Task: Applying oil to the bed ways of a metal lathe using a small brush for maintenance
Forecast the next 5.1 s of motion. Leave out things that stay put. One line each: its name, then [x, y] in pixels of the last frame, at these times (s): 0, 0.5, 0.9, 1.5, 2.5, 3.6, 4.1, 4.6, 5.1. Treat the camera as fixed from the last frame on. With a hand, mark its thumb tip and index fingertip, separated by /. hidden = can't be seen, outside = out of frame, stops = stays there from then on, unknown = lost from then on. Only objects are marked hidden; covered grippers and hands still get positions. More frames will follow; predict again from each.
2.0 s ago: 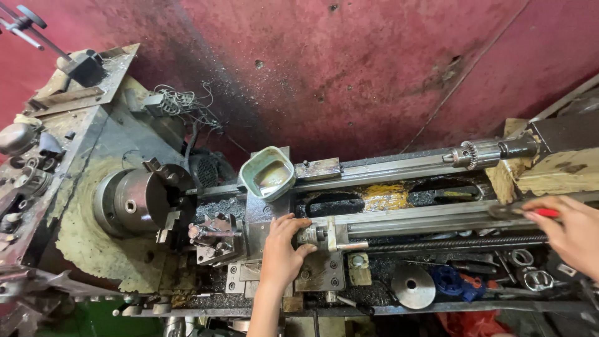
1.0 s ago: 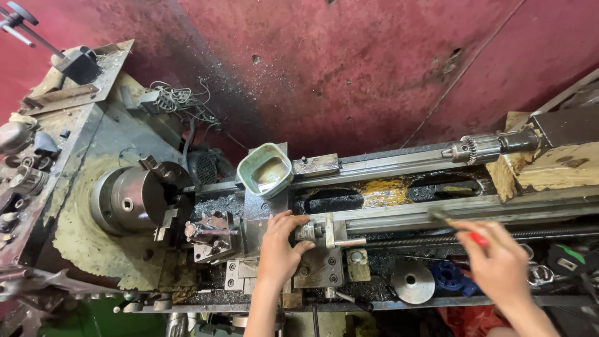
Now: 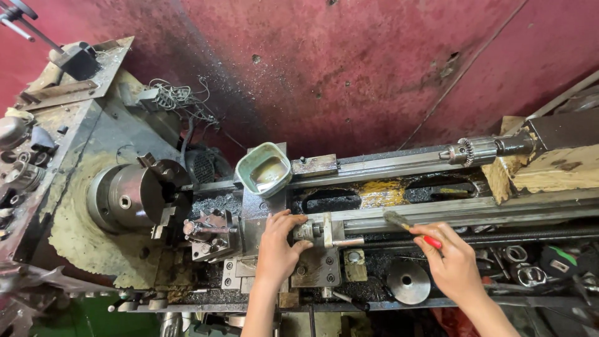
small red-handled brush: [414, 230] [502, 217] [435, 229] [441, 228] [417, 222] [433, 219] [438, 216] [455, 215] [384, 217]
right hand: [419, 240]/[413, 231] [506, 228]/[499, 218] [428, 239]/[429, 232] [445, 240]/[439, 230] [416, 233]/[411, 227] [430, 230]/[428, 224] [441, 225]/[438, 220] [451, 222]/[450, 216] [392, 221]/[389, 216]

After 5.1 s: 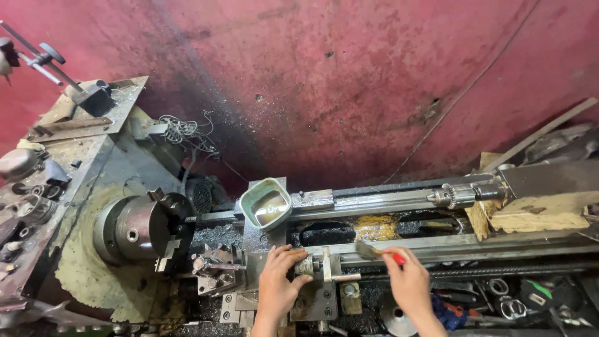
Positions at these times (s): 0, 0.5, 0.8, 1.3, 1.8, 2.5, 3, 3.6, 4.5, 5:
small red-handled brush: [379, 254] [485, 253] [433, 261] [530, 217] [483, 253] [370, 258] [485, 243] [377, 226] [361, 231] [431, 221]
right hand: [386, 257]/[383, 252] [484, 259]/[482, 253] [440, 272]/[437, 264] [539, 226]/[539, 223] [483, 259]/[483, 252] [374, 264]/[372, 261] [485, 243]/[485, 241] [377, 223]/[375, 224] [358, 233]/[359, 229] [430, 218]/[429, 218]

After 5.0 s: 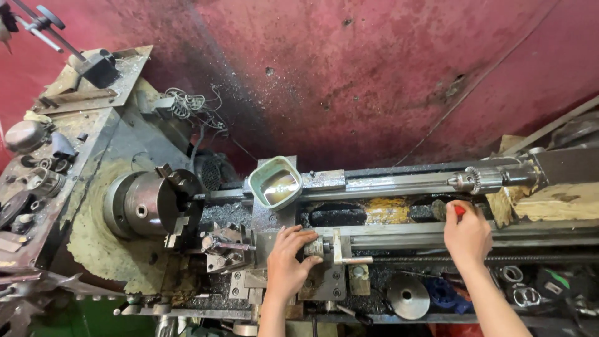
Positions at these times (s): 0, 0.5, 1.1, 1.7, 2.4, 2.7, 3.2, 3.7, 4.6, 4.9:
small red-handled brush: [449, 210] [371, 217] [452, 209] [369, 214] [414, 213] [375, 219] [461, 234] [466, 236] [445, 240] [424, 259]
right hand: [449, 206]/[448, 206] [374, 215]/[372, 213] [449, 212]/[445, 205] [372, 220]/[367, 212] [412, 214]/[414, 213] [379, 219]/[378, 215] [473, 228]/[474, 231] [469, 240]/[470, 235] [455, 240]/[453, 240] [437, 263]/[436, 255]

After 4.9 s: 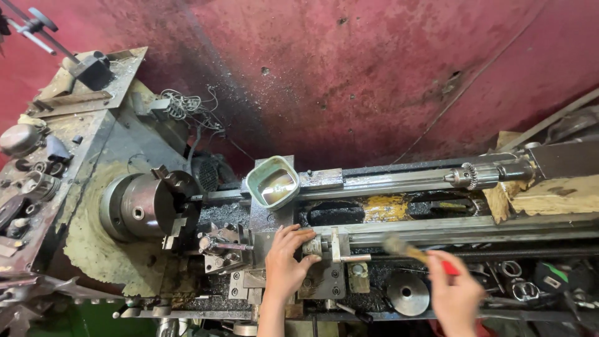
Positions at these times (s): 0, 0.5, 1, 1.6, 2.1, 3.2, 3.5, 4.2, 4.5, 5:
small red-handled brush: [421, 256] [387, 278] [384, 277] [383, 276] [396, 267] [376, 265] [448, 260] [420, 235] [377, 232] [407, 234]
right hand: [434, 260]/[433, 252] [399, 276]/[395, 274] [393, 272]/[388, 273] [390, 276]/[385, 274] [403, 273]/[403, 266] [378, 273]/[378, 265] [459, 263]/[461, 259] [420, 241]/[419, 235] [379, 235]/[375, 231] [412, 235]/[408, 232]

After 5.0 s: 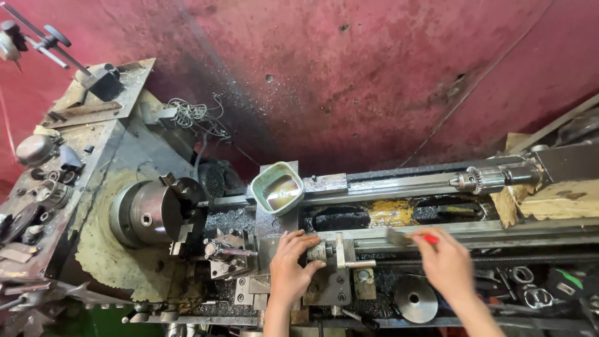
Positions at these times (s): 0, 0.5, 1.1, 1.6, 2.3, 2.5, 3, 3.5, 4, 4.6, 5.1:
small red-handled brush: [412, 238] [494, 231] [372, 236] [444, 234] [463, 230] [408, 237] [417, 238] [508, 231] [389, 239] [442, 238] [502, 233]
right hand: [418, 239]/[413, 235] [492, 228]/[496, 227] [373, 237]/[373, 232] [455, 231]/[454, 229] [461, 231]/[466, 228] [405, 240]/[407, 235] [426, 237]/[424, 236] [509, 230]/[510, 229] [390, 240]/[391, 236] [452, 234]/[452, 234] [500, 233]/[505, 231]

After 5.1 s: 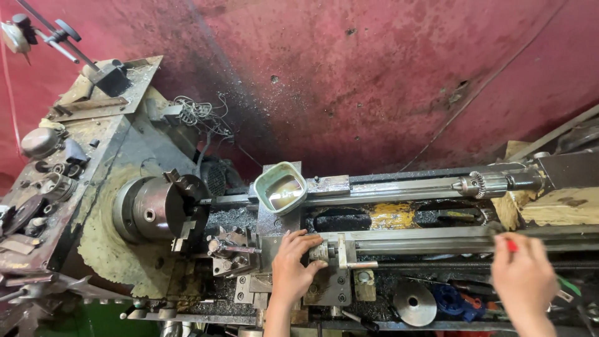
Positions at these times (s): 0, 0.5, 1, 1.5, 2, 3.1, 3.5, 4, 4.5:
small red-handled brush: [503, 238] [381, 230] [334, 226] [494, 237] [478, 244] [568, 254] [512, 255] [506, 244] [496, 242]
right hand: [500, 237]/[505, 236] [386, 227]/[383, 226] [338, 215]/[335, 219] [501, 232]/[500, 234] [477, 250]/[479, 245] [563, 260]/[559, 251] [511, 269]/[503, 253] [505, 252]/[502, 244] [495, 251]/[493, 242]

